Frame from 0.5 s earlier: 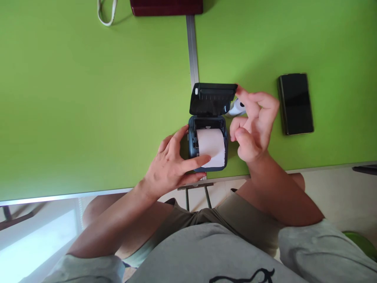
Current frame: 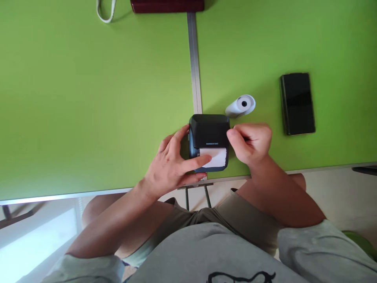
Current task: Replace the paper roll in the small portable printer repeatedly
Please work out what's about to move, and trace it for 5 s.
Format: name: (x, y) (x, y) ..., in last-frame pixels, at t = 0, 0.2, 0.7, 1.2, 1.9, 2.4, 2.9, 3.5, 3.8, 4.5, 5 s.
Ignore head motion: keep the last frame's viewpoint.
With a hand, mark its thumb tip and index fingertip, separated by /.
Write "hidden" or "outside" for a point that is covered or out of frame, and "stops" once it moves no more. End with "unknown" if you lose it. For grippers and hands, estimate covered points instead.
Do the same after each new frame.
white paper roll with wide black core: (213, 157) (214, 157) (214, 157) (214, 157) (214, 157) (214, 157) (214, 157) (214, 157) (214, 157) (214, 157) (211, 142)
left hand: (204, 173)/(209, 156) (204, 173)/(206, 145) (206, 173)/(203, 136) (205, 172)/(202, 137) (209, 179)/(190, 127) (208, 177)/(191, 128) (209, 179)/(191, 130) (209, 177)/(190, 128) (210, 178)/(192, 127) (207, 174)/(203, 142) (207, 174)/(202, 139)
right hand: (227, 129)/(246, 149) (217, 130)/(241, 148) (212, 136)/(235, 142) (211, 137)/(236, 141) (210, 137)/(236, 141) (207, 147)/(233, 141) (211, 154)/(234, 129) (212, 155)/(233, 132) (213, 150)/(232, 132) (220, 117)/(226, 127) (212, 134)/(207, 129)

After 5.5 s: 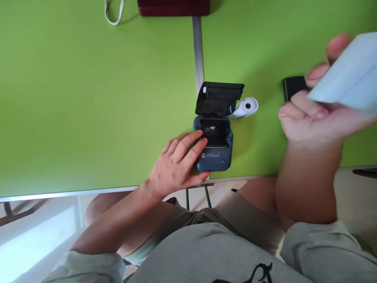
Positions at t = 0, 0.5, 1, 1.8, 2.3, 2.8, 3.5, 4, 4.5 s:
white paper roll with wide black core: (348, 75) (287, 86) (267, 88) (267, 92) stops
left hand: (209, 174)/(208, 140) (208, 172)/(208, 145) stops
right hand: (353, 71)/(280, 64) (267, 88)/(278, 90) (258, 96)/(268, 74) (239, 111)/(240, 94) (229, 117)/(236, 106) (230, 119)/(237, 108) (229, 118)/(240, 107) (230, 119)/(236, 112) (243, 114)/(256, 95)

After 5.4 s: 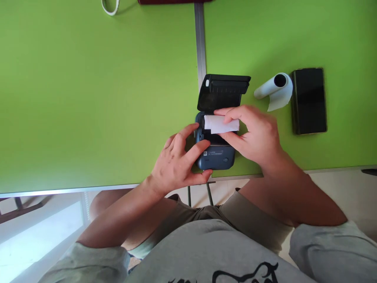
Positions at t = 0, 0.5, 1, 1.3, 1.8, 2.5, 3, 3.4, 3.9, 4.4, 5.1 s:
white paper roll with narrow core: (221, 123) (216, 132) (216, 138) (218, 143) (217, 143) (219, 155) stops
left hand: (211, 170)/(208, 143) (211, 170)/(206, 136) (210, 170)/(218, 144) (208, 172)/(220, 154) (207, 171)/(216, 156) (211, 170)/(211, 134) (210, 168)/(207, 129) (213, 172)/(197, 124) stops
right hand: (220, 128)/(220, 128) (219, 135)/(223, 139) (234, 153)/(225, 152) (239, 130)/(235, 126) (256, 128)/(259, 114) (219, 136)/(219, 116) (218, 137)/(213, 123) (222, 135)/(216, 119) (218, 146)/(212, 118) (219, 151)/(213, 118) (221, 145)/(211, 113)

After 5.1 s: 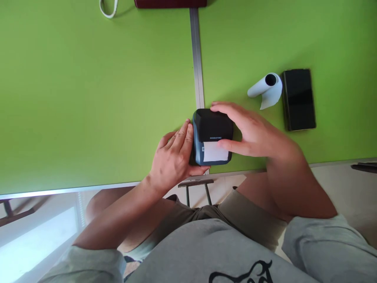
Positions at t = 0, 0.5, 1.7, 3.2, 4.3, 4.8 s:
white paper roll with narrow core: (215, 152) (215, 152) (215, 152) (344, 69) (297, 69) (260, 116)
left hand: (211, 167)/(195, 124) (212, 168)/(196, 122) (206, 161)/(200, 133) stops
right hand: (217, 142)/(207, 112) (215, 145)/(209, 114) (230, 109)/(236, 116) (373, 48)/(343, 62) (290, 70)/(302, 51) (248, 120)/(252, 116)

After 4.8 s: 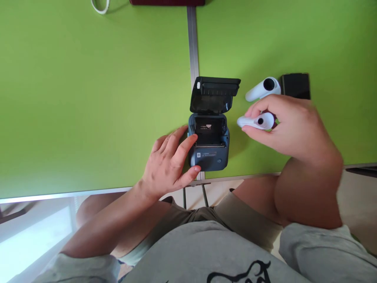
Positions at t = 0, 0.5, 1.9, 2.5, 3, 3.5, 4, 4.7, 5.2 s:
white paper roll with wide black core: (263, 89) (263, 89) (273, 87) (265, 86) (318, 75) (219, 125) (207, 129) (206, 137) (211, 144)
white paper roll with narrow core: (257, 122) (247, 123) stops
left hand: (199, 169)/(196, 136) (199, 169)/(196, 136) (199, 169)/(196, 137) (199, 170)/(195, 136) (199, 169)/(196, 137) (199, 170)/(196, 137) (199, 170)/(197, 136) (202, 172)/(209, 143) (204, 179)/(210, 156)
right hand: (245, 125)/(249, 122) (335, 73)/(321, 63) (266, 91)/(272, 66) (257, 91)/(268, 71) (302, 92)/(334, 44) (212, 131)/(216, 132) (213, 127)/(214, 136) (206, 155)/(217, 158) (236, 112)/(238, 98)

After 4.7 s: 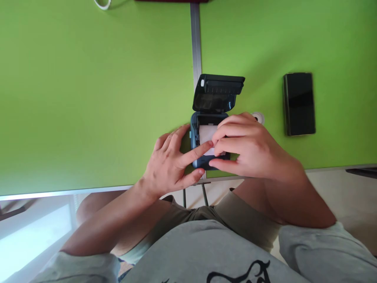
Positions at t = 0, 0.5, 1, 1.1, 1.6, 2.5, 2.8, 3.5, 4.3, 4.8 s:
white paper roll with wide black core: (209, 136) (213, 143) (214, 144) (214, 146) (215, 155) stops
left hand: (203, 171)/(211, 141) (205, 178)/(212, 155) (204, 177)/(212, 155) (204, 177)/(212, 155) (203, 175)/(212, 154) (204, 173)/(207, 137) (204, 172)/(207, 138) (207, 174)/(193, 126) stops
right hand: (208, 154)/(219, 157) (240, 110)/(242, 96) (236, 116)/(233, 116) (230, 125)/(231, 126) (222, 135)/(222, 134) (220, 132)/(211, 113) (219, 133)/(210, 112) (221, 133)/(215, 115) (220, 134)/(212, 116) (222, 134)/(211, 116)

